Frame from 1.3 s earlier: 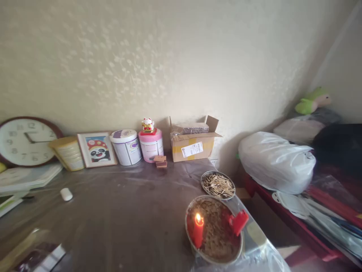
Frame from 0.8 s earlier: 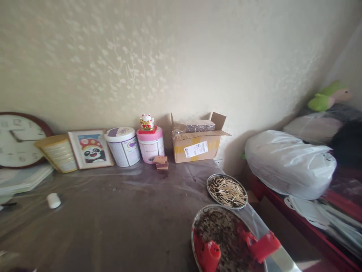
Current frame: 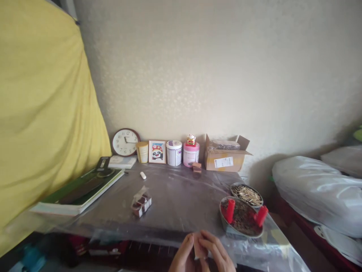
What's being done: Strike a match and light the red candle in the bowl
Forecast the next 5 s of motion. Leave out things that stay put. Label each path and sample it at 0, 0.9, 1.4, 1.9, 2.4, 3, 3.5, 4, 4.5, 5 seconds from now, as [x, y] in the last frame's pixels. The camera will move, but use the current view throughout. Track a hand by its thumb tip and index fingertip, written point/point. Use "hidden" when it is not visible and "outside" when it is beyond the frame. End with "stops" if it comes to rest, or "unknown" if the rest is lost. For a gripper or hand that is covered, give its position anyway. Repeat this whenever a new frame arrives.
small brown matchbox: [199, 246] [206, 257] [210, 269] [210, 270] [207, 265] [208, 266] [209, 267] [208, 265] [208, 266] [205, 259]
wooden match: hidden hidden hidden hidden [218, 240] hidden hidden hidden [217, 250] hidden
left hand: [193, 235]/[200, 233] [201, 244]/[210, 245] [207, 253]/[216, 262] [206, 253]/[215, 251] [201, 250]/[208, 240] [202, 251]/[209, 244] [204, 253]/[210, 245] [203, 251]/[209, 242] [202, 252]/[210, 243] [199, 248]/[205, 237]

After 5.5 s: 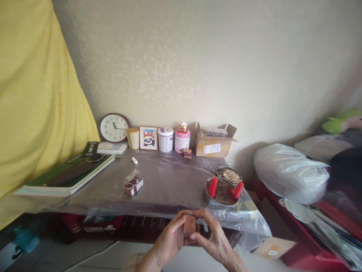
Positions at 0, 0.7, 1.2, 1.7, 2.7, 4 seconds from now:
small brown matchbox: [189, 225] [193, 226] [196, 220] [191, 216] [195, 219] [177, 231]
wooden match: hidden hidden hidden [201, 212] [204, 214] [242, 194]
left hand: [185, 216]/[192, 214] [188, 215]/[194, 215] [196, 227]/[197, 212] [190, 217]/[191, 210] [192, 215]/[196, 212] [170, 232]/[170, 227]
right hand: [191, 236]/[192, 217] [194, 237]/[196, 219] [201, 227]/[200, 216] [210, 213]/[206, 212] [210, 214]/[208, 212] [250, 201]/[247, 200]

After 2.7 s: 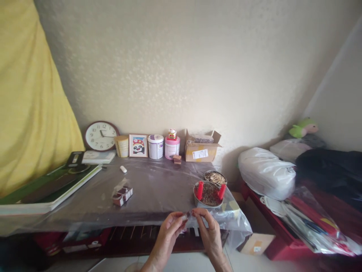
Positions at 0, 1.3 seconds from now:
small brown matchbox: [183, 221] [165, 236]
wooden match: [191, 216] [222, 195]
left hand: [180, 218]/[183, 215] [159, 237]/[160, 233]
right hand: [196, 215]/[194, 214] [228, 200]/[226, 199]

